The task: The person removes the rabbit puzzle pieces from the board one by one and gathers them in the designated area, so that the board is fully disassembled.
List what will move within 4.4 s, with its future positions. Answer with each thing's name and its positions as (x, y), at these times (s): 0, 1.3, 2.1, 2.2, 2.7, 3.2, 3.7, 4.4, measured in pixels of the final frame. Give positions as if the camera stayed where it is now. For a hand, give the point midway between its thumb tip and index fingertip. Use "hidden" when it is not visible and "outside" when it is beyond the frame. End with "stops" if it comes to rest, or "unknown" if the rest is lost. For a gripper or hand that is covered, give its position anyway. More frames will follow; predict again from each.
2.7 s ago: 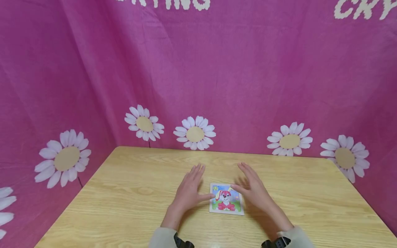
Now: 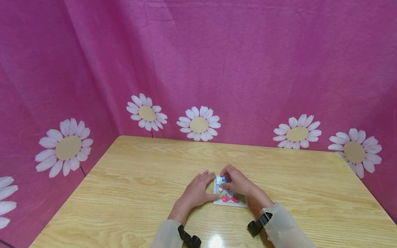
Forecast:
blue puzzle piece with yellow sun: (221, 180) (220, 180) (228, 179) (230, 179) (237, 180) (246, 182) (255, 183) (257, 183)
right hand: (222, 177) (223, 175) (232, 175) (234, 175) (241, 176) (250, 178) (257, 178) (260, 179)

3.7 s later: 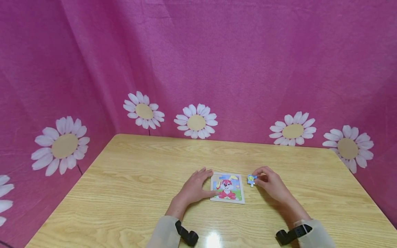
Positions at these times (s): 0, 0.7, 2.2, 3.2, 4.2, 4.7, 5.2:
right hand: (254, 175) (256, 175) (241, 174) (224, 175) (223, 176) (225, 175) (227, 173)

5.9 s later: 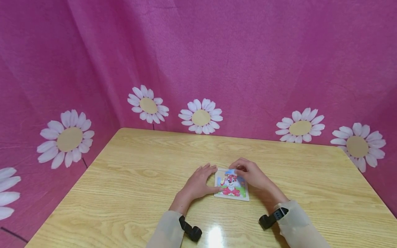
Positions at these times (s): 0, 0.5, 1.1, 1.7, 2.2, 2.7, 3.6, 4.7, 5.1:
blue puzzle piece with red rabbit forehead: (231, 174) (238, 174) (249, 175) (260, 177) (268, 178) (272, 179) stops
right hand: (233, 168) (241, 168) (251, 169) (262, 171) (268, 172) (273, 173) (271, 171) (240, 176) (239, 176)

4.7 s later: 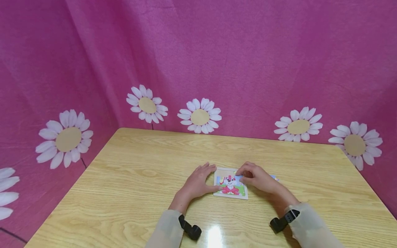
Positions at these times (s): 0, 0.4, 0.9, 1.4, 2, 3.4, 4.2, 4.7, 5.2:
blue puzzle piece with yellow ear tip: (239, 176) (239, 176) (239, 176) (239, 175) (239, 174) (251, 175) (267, 177) (278, 178) (286, 179)
right hand: (238, 175) (238, 175) (237, 175) (237, 175) (238, 172) (252, 169) (267, 170) (278, 171) (285, 172)

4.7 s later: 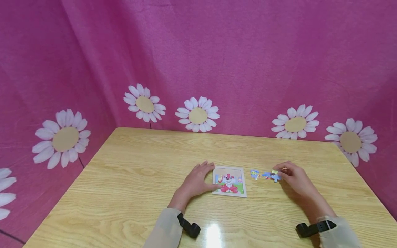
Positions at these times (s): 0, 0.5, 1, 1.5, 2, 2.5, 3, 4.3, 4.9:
blue puzzle piece with yellow ear tip: (275, 176) (283, 177) stops
blue puzzle piece with drooping rabbit ear: (219, 178) (219, 178) (219, 178) (219, 178) (219, 178) (219, 178) (219, 178) (219, 178) (227, 177)
right hand: (275, 169) (282, 170) (281, 170) (279, 170) (264, 169) (237, 171) (222, 174) (221, 173) (229, 172)

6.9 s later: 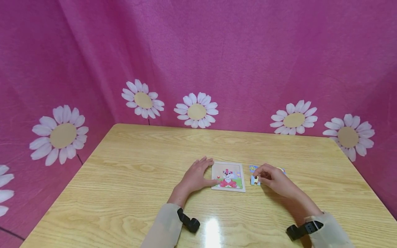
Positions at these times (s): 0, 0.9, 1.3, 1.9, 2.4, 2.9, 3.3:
right hand: (256, 175) (253, 175) (242, 173) (228, 171) stops

